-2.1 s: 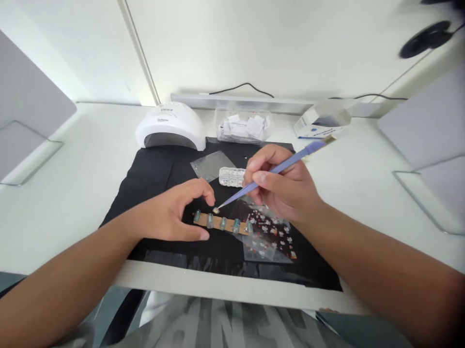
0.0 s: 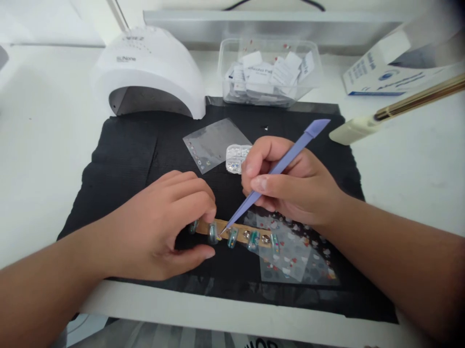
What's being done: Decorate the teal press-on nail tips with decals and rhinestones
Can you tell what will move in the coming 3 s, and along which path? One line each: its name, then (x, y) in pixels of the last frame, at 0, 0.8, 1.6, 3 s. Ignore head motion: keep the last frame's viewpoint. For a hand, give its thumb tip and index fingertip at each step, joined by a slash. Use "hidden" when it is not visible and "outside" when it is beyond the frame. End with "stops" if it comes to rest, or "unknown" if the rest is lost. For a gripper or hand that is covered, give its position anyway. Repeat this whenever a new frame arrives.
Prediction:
purple tweezers: (278, 170) (269, 174) (239, 153) (231, 155)
tiny nail decal: (219, 237) (214, 239) (202, 244) hidden
left hand: (206, 241)/(205, 228) (215, 237)/(215, 227) (195, 262)/(184, 250) (190, 259)/(181, 269)
right hand: (246, 181)/(256, 175) (241, 184)/(248, 176) (214, 180)/(222, 171) (205, 178)/(204, 172)

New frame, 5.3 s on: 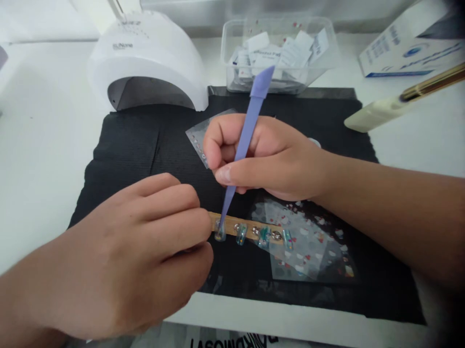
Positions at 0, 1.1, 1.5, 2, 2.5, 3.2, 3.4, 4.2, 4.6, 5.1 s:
purple tweezers: (245, 143) (244, 143) (250, 134) (291, 96) hidden (266, 225) (262, 224) (252, 240) (252, 241) (270, 234)
left hand: (201, 247)/(182, 269) (205, 249)/(206, 252) (205, 245)/(213, 248) (169, 174)/(176, 179) (160, 175)/(167, 182) (195, 230)/(208, 241) (205, 235)/(210, 243) (207, 229)/(219, 237) (207, 228)/(222, 238) (175, 197)/(173, 209)
right hand: (215, 173)/(222, 168) (217, 175)/(219, 171) (222, 158)/(234, 152) (254, 88)/(269, 98) unknown

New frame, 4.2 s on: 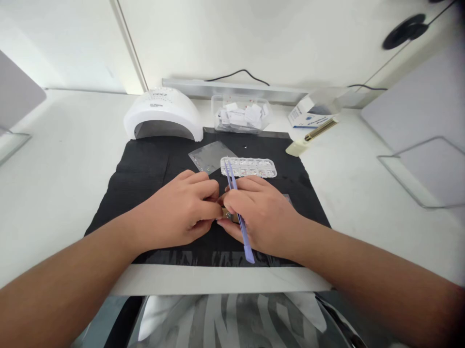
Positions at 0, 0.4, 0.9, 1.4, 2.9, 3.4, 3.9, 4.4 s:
purple tweezers: (239, 213) (239, 213) (248, 203) (299, 183) (280, 151) (293, 160) (325, 158) (336, 132)
small clear decal sheet: (210, 157) (210, 157) (210, 157) (210, 157) (217, 152) (217, 141) (240, 144) (242, 150)
left hand: (211, 211)/(218, 219) (211, 210)/(220, 218) (194, 185)/(197, 186) (175, 161)/(177, 142) (213, 173)/(215, 143) (207, 151)/(204, 137) (224, 163)/(231, 166) (210, 163)/(198, 102)
right hand: (225, 214)/(233, 218) (224, 214)/(233, 219) (227, 210)/(233, 208) (295, 192)/(253, 163) (264, 150)/(269, 143) (275, 154)/(278, 151) (315, 152)/(303, 150) (323, 124)/(316, 128)

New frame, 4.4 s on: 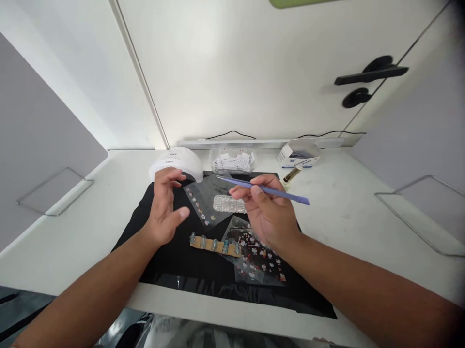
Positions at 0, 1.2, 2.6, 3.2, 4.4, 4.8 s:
purple tweezers: (264, 189) (267, 189) (260, 206) (261, 206) (260, 204) (260, 202)
small clear decal sheet: (209, 199) (214, 190) (220, 192) (221, 193) (221, 194) (217, 190)
left hand: (188, 207)/(183, 174) (212, 217)/(213, 203) (209, 213)/(214, 205) (209, 216)/(215, 207) (210, 216)/(216, 207) (212, 214)/(214, 199)
right hand: (252, 186)/(256, 186) (257, 189)/(255, 186) (252, 211)/(240, 208) (253, 211)/(241, 209) (250, 209)/(240, 211) (251, 205)/(239, 204)

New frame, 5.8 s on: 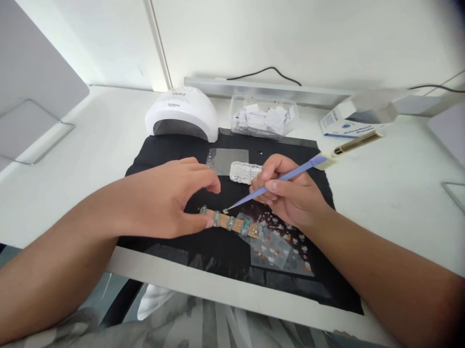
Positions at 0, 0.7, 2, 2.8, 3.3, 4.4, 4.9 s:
purple tweezers: (278, 182) (267, 171) (247, 168) (247, 169) (246, 170) (247, 169) (251, 167)
left hand: (209, 218)/(214, 196) (210, 242)/(220, 208) (217, 231)/(217, 217) (213, 226)/(216, 217) (213, 226)/(216, 217) (211, 222)/(218, 228) (212, 220)/(227, 225)
right hand: (265, 184)/(268, 180) (250, 188)/(246, 192) (241, 175)/(239, 180) (238, 179)/(238, 180) (236, 178)/(238, 181) (237, 178)/(239, 179) (249, 165)/(248, 169)

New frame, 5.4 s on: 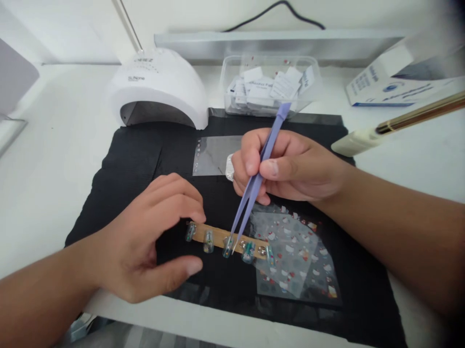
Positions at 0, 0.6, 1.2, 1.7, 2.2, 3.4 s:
purple tweezers: (260, 172) (254, 174) (320, 162) hidden (448, 174) (450, 162)
small clear decal sheet: (216, 156) (216, 156) (213, 168) (205, 164) (186, 167) (207, 172)
left hand: (194, 252)/(206, 227) (190, 180)/(189, 147) (198, 177)/(196, 155) (186, 166)/(183, 146) (172, 171)/(170, 150) (177, 178)/(192, 167)
right hand: (261, 169)/(255, 173) (259, 166)/(244, 169) unknown

